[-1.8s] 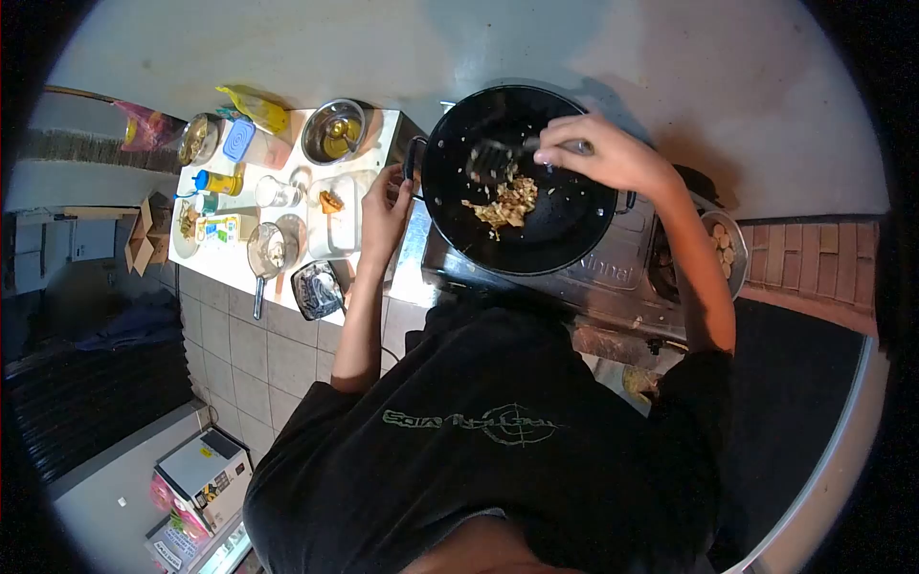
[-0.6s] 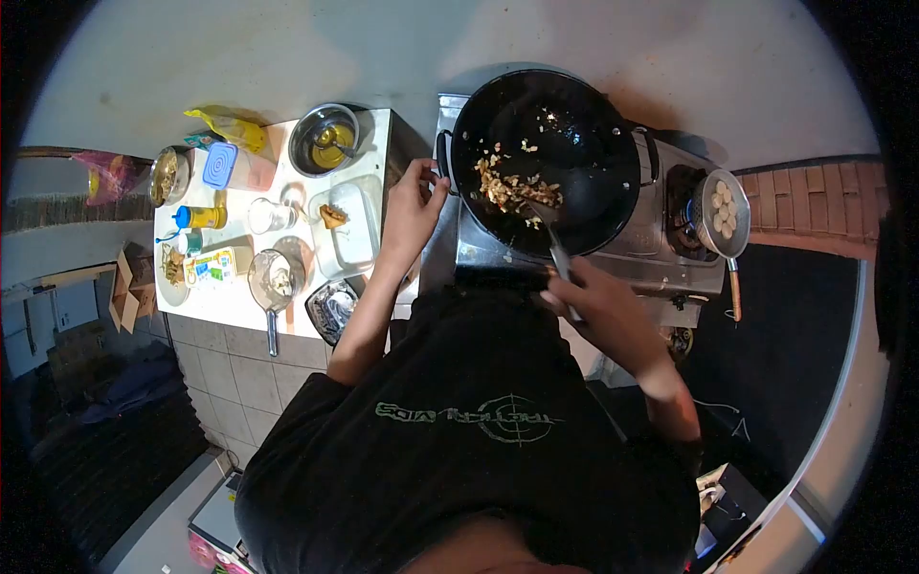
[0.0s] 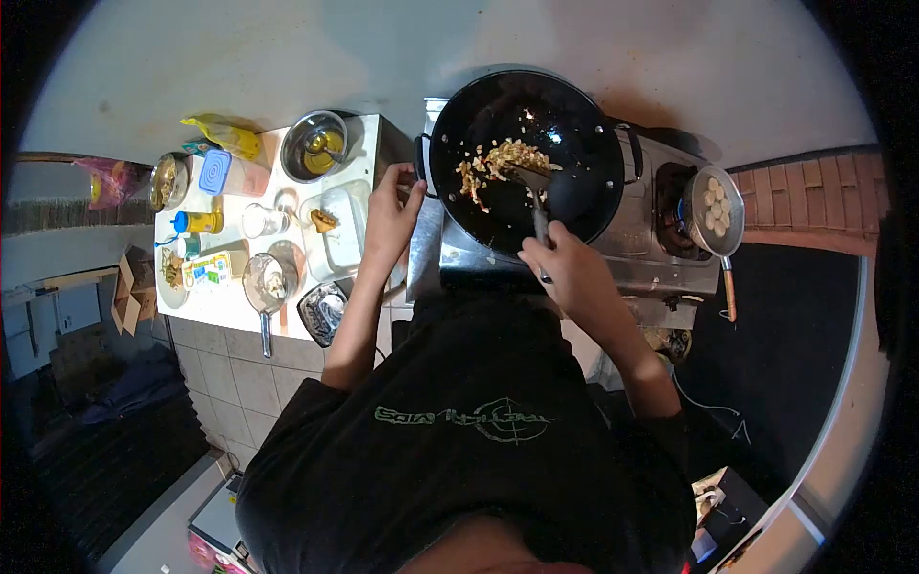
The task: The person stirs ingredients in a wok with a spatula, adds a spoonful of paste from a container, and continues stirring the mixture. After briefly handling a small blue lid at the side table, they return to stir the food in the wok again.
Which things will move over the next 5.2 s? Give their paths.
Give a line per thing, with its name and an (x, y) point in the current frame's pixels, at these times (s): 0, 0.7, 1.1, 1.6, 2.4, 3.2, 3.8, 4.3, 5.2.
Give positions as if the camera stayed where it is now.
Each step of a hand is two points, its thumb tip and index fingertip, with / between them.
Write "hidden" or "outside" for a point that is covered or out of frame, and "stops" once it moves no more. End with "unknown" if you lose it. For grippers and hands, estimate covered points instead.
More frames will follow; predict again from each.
slotted metal spatula: (538, 210) (485, 206) (611, 169) (541, 100) (515, 91) (542, 158) (537, 206) (531, 226) (576, 184)
pile of chopped garlic and shallots: (503, 162) (517, 161) (516, 155) (490, 166) (520, 185) (496, 183) (493, 182) (501, 164) (525, 161)
right hand: (529, 259)/(533, 250) (472, 235)/(481, 234) (612, 157)/(612, 159) (560, 109)/(566, 109) (531, 99)/(542, 107) (564, 197)/(561, 178) (529, 254)/(537, 244) (523, 284)/(528, 271) (571, 240)/(581, 232)

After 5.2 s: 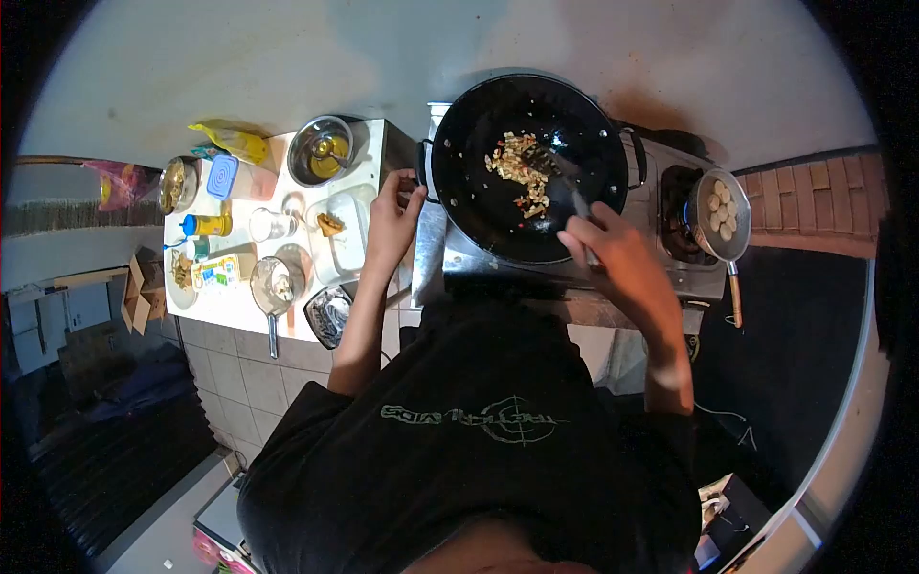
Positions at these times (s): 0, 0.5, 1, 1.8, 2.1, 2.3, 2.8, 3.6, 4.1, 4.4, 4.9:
slotted metal spatula: (573, 191) (553, 223) (569, 230) (559, 147) (527, 129) (513, 104) (513, 104) (588, 140) (516, 211) (512, 254) (482, 237)
pile of chopped garlic and shallots: (521, 168) (524, 157) (528, 158) (501, 173) (501, 177) (509, 191) (509, 191) (509, 204) (466, 191) (470, 189) (490, 171)
left hand: (425, 189)/(416, 175) (423, 191)/(406, 170) (421, 194)/(407, 176) (423, 199)/(411, 171) (424, 199)/(414, 171) (422, 201)/(414, 175) (422, 197)/(415, 179) (411, 196)/(403, 172) (406, 195)/(407, 173) (411, 193)/(412, 177) (416, 185)/(411, 191)
right hand: (568, 248)/(577, 239) (554, 280)/(562, 268) (568, 287)/(571, 274) (582, 145)/(587, 144) (553, 141)/(558, 139) (547, 119)/(558, 122) (535, 128)/(539, 123) (604, 116)/(610, 126) (530, 265)/(535, 248) (506, 333)/(515, 321) (467, 294)/(479, 288)

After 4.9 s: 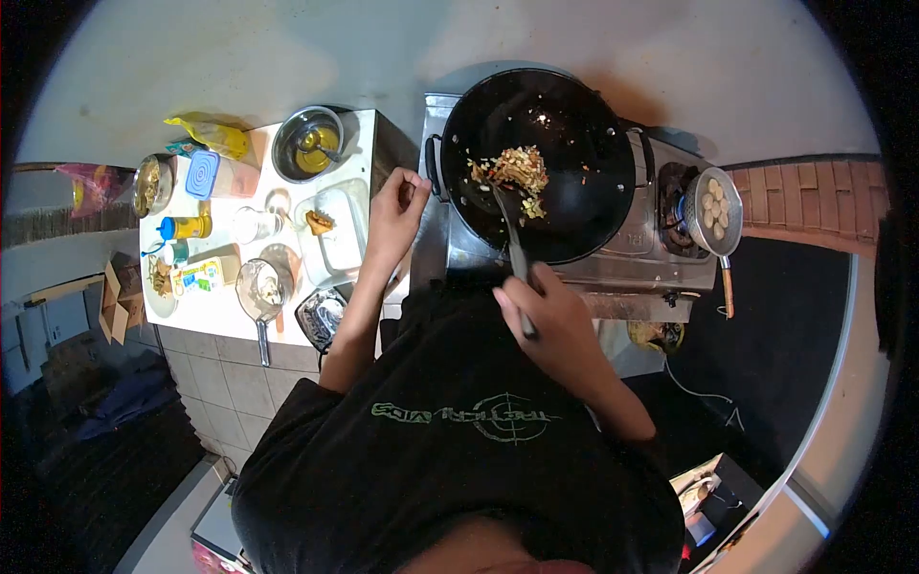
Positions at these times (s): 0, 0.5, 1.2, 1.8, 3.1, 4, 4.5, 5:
slotted metal spatula: (514, 243) (523, 183) (579, 214) (557, 241) (600, 154) (576, 164) (576, 166) (571, 197)
pile of chopped garlic and shallots: (517, 172) (527, 170) (532, 165) (542, 159) (517, 167) (520, 188) (505, 170) (508, 175)
left hand: (428, 182)/(421, 188) (434, 181)/(428, 190) (434, 179)/(426, 195) (434, 178)/(426, 194) (417, 193)/(410, 176) (441, 196)/(430, 180) stops
right hand: (500, 303)/(512, 296) (503, 214)/(511, 213) (575, 279)/(577, 266) (558, 307)/(558, 294) (624, 132)/(621, 138) (599, 133)/(594, 153) (610, 154)/(602, 163) (564, 243)/(574, 245)

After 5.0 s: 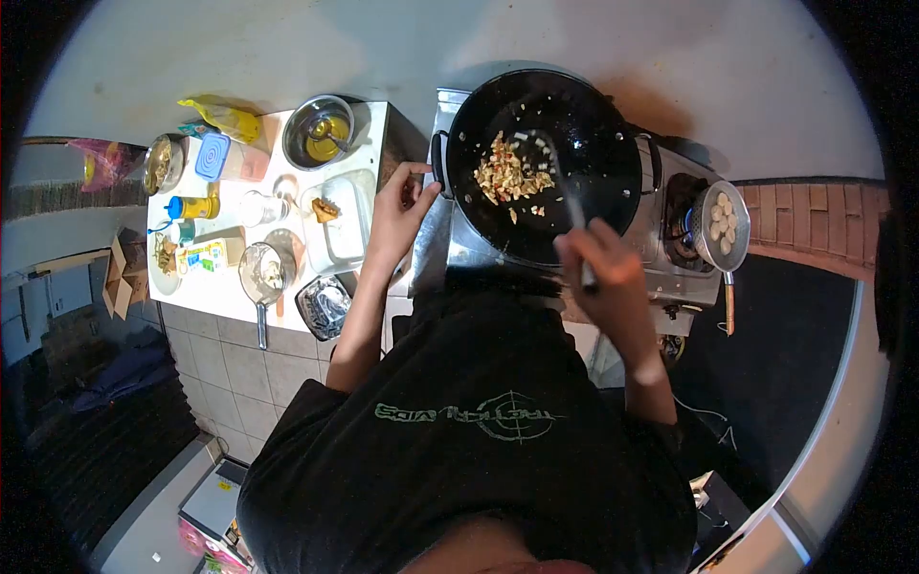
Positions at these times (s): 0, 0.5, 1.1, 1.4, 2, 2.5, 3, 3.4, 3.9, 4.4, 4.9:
slotted metal spatula: (570, 199) (572, 201) (583, 151) (588, 172) (597, 160) (615, 175) (619, 170) (614, 124) (575, 110) (567, 132) (537, 138)
pile of chopped garlic and shallots: (508, 174) (532, 159) (545, 169) (541, 167) (543, 158) (543, 163) (543, 163) (543, 163) (543, 163) (551, 173) (547, 173)
right hand: (561, 246)/(570, 248) (566, 231)/(574, 238) (632, 162)/(615, 180) (630, 165)/(614, 174) (623, 216)/(612, 185) (637, 230)/(623, 207) (645, 226)/(625, 201) (637, 170)/(630, 152) (600, 122)/(594, 113) (599, 148)/(587, 142) (572, 124)/(556, 125)

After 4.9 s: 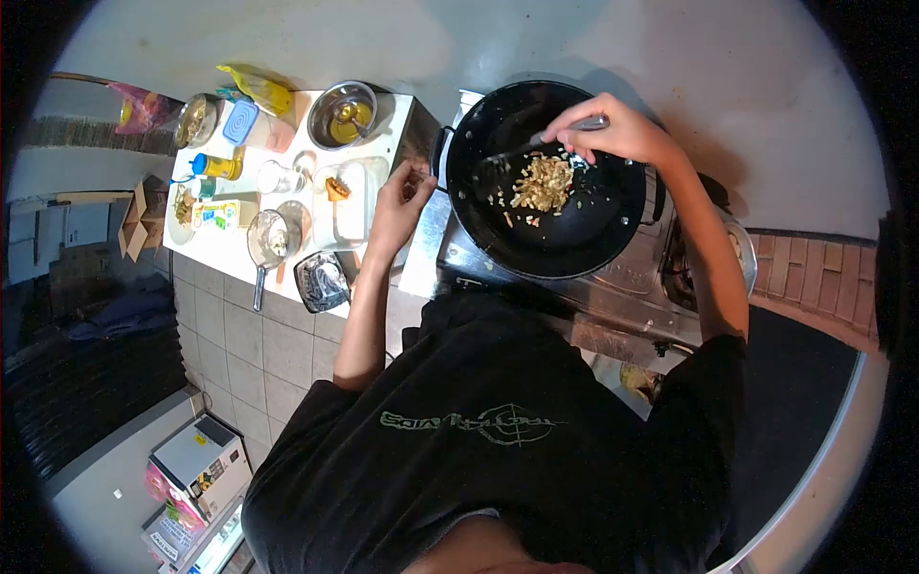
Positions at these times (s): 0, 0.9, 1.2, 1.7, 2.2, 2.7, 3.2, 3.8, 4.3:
slotted metal spatula: (528, 145) (595, 125) (619, 127) (609, 156) (576, 189) (580, 192) (592, 245) (612, 249) (633, 259)
pile of chopped garlic and shallots: (543, 184) (542, 185) (532, 196) (532, 196) (521, 197) stops
left hand: (434, 180)/(429, 174) (435, 182)/(431, 173) (436, 182)/(432, 175) (435, 184)/(430, 176) (435, 183)/(430, 174) (409, 181)/(406, 177) (425, 238)/(423, 236) (559, 280)/(601, 305) (557, 248)/(596, 267)
right hand: (564, 134)/(550, 135) (607, 114)/(598, 116) (627, 117)/(621, 114) (618, 125)/(622, 142) (599, 162)/(604, 179) (617, 215)/(608, 210) (622, 296)/(624, 265) (613, 310)/(629, 271) (620, 316)/(642, 279)

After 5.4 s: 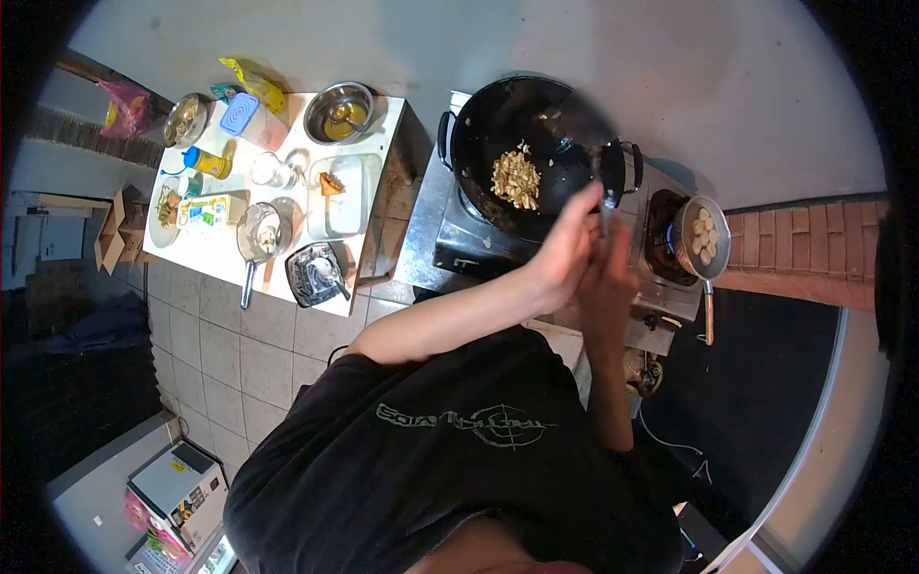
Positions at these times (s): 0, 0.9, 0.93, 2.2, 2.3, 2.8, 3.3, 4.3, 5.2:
slotted metal spatula: (600, 184) (604, 190) (604, 189) (578, 121) (561, 142) (598, 120) (562, 108) (597, 150) (559, 182)
left hand: (581, 188)/(616, 222) (465, 212)/(503, 220) (461, 212)/(499, 218) (441, 147)/(434, 142) stops
right hand: (617, 245)/(630, 211) (619, 253)/(621, 220) (620, 253)/(623, 219) (600, 110)/(596, 107) (588, 128)/(582, 125) (604, 98)/(599, 95) (576, 91)/(572, 86) (621, 132)/(614, 131) (577, 227)/(565, 200)

